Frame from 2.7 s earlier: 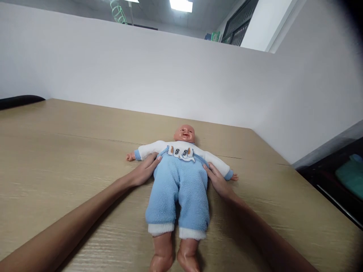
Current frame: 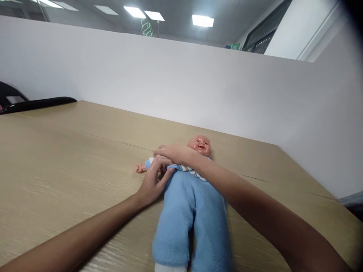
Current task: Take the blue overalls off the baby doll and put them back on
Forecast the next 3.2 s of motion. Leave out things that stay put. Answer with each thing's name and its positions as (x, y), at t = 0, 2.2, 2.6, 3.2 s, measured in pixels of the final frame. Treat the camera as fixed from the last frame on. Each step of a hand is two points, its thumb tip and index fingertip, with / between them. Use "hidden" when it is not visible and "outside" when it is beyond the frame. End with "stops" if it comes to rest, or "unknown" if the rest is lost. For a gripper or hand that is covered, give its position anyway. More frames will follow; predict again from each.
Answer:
left hand: (172, 166)/(173, 168) (178, 142)/(178, 140) (185, 147)/(184, 148) (176, 162)/(179, 155)

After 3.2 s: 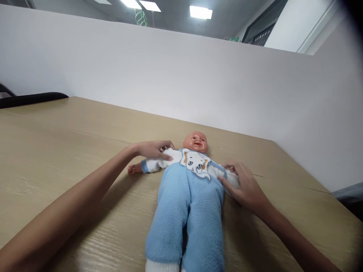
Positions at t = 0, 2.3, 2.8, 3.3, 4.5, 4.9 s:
blue fleece overalls: (188, 204) (185, 210) (186, 209) (184, 211) (187, 213) (191, 212)
left hand: (172, 159)/(176, 152) (221, 166)/(212, 165) (217, 160)/(211, 157) (213, 158)/(213, 153) (175, 168)/(172, 168) (174, 169)/(170, 177)

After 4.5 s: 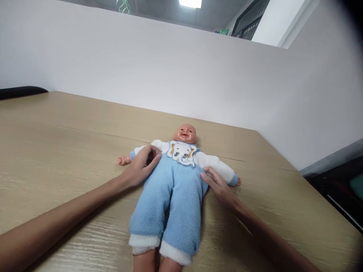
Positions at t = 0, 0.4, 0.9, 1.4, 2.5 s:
left hand: (162, 155)/(160, 156) (161, 156)/(158, 164) (162, 157)/(157, 166) (177, 148)/(177, 145) (203, 143)/(202, 134)
right hand: (201, 173)/(200, 177) (208, 166)/(201, 167) (205, 171)/(208, 169) (225, 180)/(227, 167) (198, 180)/(194, 168)

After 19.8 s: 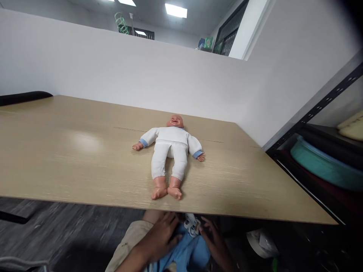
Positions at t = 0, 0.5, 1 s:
blue fleece overalls: (188, 246) (192, 242) (197, 214)
left hand: (182, 239)/(186, 224) (185, 249)/(186, 235) (183, 216)/(187, 203)
right hand: (201, 228)/(200, 219) (196, 243)/(197, 239) (205, 221)/(208, 219)

